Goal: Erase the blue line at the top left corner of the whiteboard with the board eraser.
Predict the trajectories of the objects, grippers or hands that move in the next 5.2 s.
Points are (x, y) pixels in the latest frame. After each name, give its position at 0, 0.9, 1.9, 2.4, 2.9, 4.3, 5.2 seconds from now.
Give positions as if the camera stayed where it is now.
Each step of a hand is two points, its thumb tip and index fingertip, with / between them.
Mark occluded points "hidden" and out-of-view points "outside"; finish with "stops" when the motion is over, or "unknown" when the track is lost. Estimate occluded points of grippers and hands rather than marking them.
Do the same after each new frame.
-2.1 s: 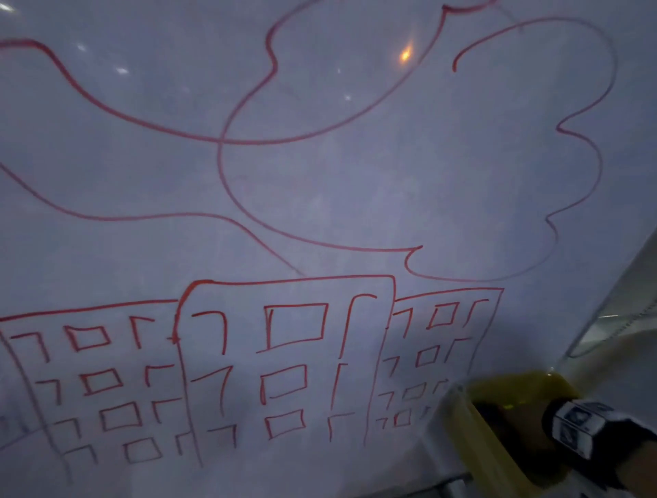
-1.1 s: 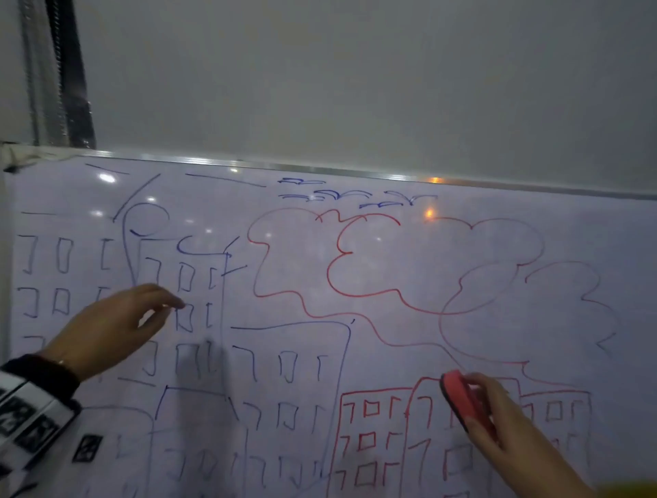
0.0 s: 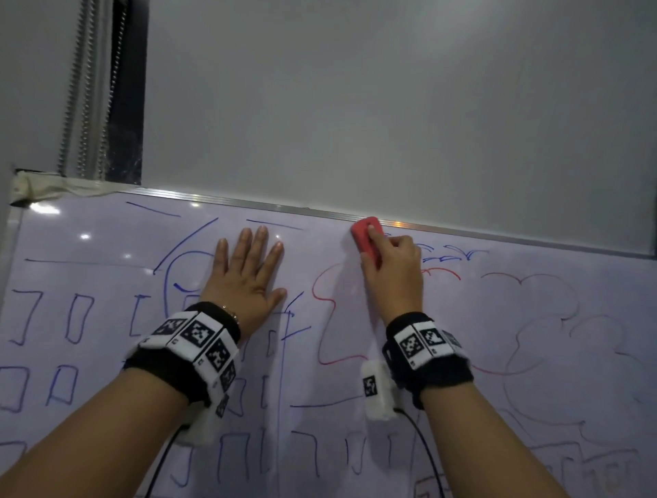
red board eraser: (370, 240) (417, 247) (485, 257) (340, 235) (257, 237) (191, 242) (160, 214)
left hand: (286, 282)/(275, 235) (289, 275)/(273, 230) (290, 282)/(275, 235) (213, 253)/(202, 208) (9, 247)/(26, 274) (10, 256)/(49, 266) (15, 263)/(64, 272)
right hand: (362, 249)/(368, 223) (414, 257)/(420, 230) (477, 260)/(492, 243) (338, 246)/(343, 217) (257, 264)/(255, 234) (189, 262)/(192, 234) (166, 245)/(163, 207)

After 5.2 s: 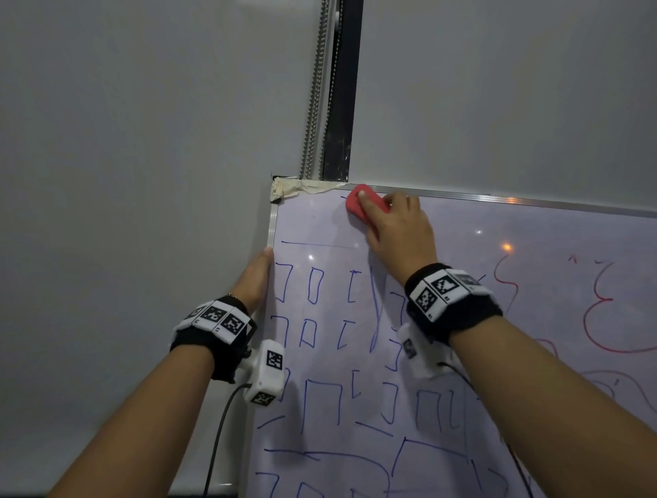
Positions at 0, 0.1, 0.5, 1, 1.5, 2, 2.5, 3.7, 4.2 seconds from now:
red board eraser: (368, 205) (346, 220) (335, 231) (331, 213) (309, 242) (293, 252) (346, 227) (292, 262) (288, 313)
left hand: (270, 244)/(289, 252) (271, 244)/(289, 252) (265, 251)/(285, 253) (260, 273)/(282, 276) (255, 279)/(277, 277) (257, 281)/(282, 283) (253, 306)/(272, 304) (253, 322)/(273, 320) (251, 320)/(276, 322)
right hand: (372, 231)/(370, 199) (354, 254)/(346, 216) (355, 257)/(336, 226) (335, 232)/(328, 208) (317, 265)/(307, 237) (308, 262)/(293, 246) (349, 245)/(342, 221) (318, 287)/(292, 256) (307, 328)/(282, 309)

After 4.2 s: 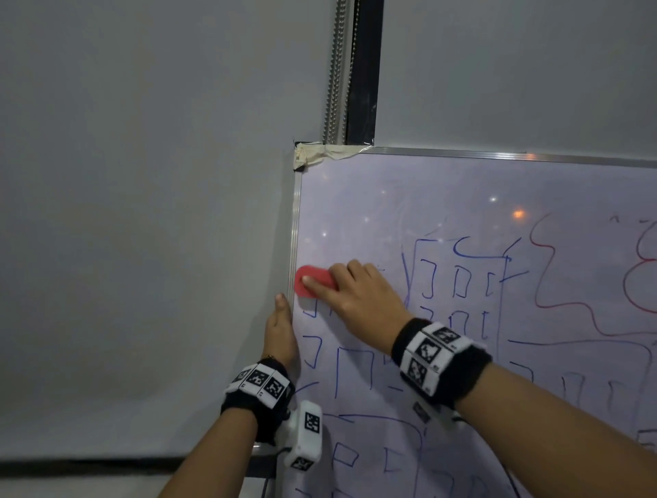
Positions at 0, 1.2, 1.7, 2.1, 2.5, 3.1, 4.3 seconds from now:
red board eraser: (318, 282) (451, 264) (526, 261) (477, 260) (423, 273) (331, 317) (320, 293)
left hand: (280, 291)/(303, 293) (277, 296)/(283, 300) (276, 294)/(281, 299) (275, 294)/(283, 298) (276, 297)/(281, 298) (278, 320)/(297, 319) (276, 340)/(291, 344)
right hand: (338, 297)/(312, 279) (442, 285)/(459, 251) (508, 272)/(541, 241) (466, 274)/(476, 250) (412, 285)/(419, 263) (347, 319)/(324, 306) (325, 317)/(312, 287)

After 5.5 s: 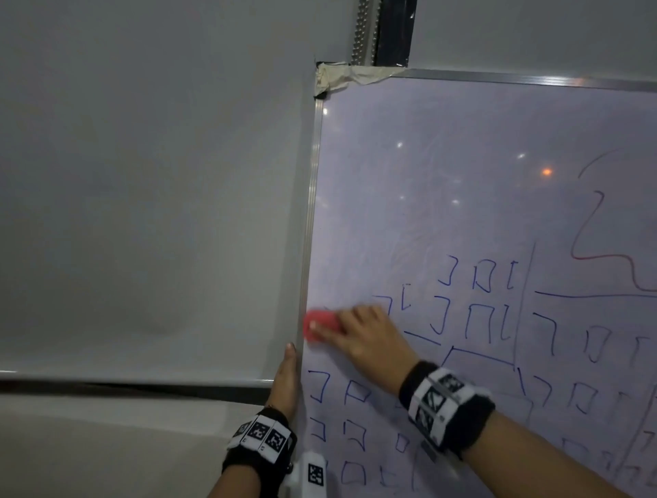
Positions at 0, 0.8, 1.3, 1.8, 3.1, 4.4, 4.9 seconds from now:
red board eraser: (325, 325) (356, 307) (331, 304) (445, 282) (546, 234) (416, 318) (389, 350)
right hand: (344, 334)/(316, 317) (345, 333)/(361, 300) (311, 330)/(332, 303) (429, 299)/(454, 273) (539, 254)/(544, 226) (416, 332)/(413, 309) (393, 358)/(382, 344)

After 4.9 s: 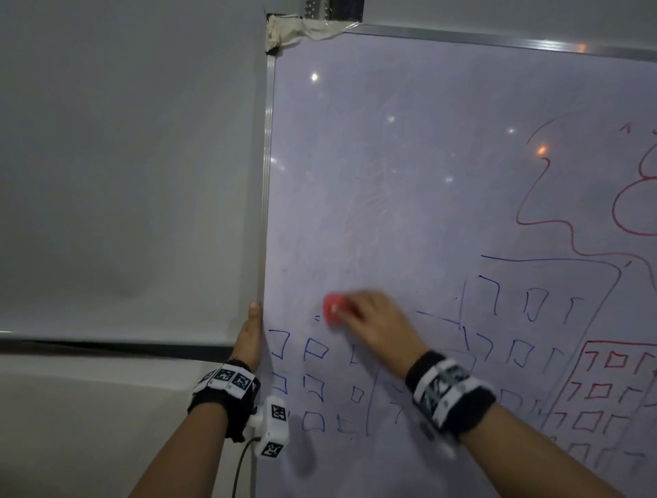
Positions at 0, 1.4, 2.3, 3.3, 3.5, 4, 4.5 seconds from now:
red board eraser: (342, 309) (297, 320) (291, 299) (281, 332) (280, 369) (301, 367) (290, 410)
left hand: (255, 301)/(267, 304) (256, 327)/(273, 333) (254, 365)/(276, 372) (248, 352)/(280, 355) (247, 356)/(282, 361) (252, 356)/(278, 360) (255, 434)/(266, 455)
right hand: (345, 316)/(337, 304) (294, 337)/(299, 314) (295, 318)/(285, 292) (290, 361)/(273, 330) (298, 397)/(272, 367) (319, 396)/(293, 365) (300, 418)/(287, 416)

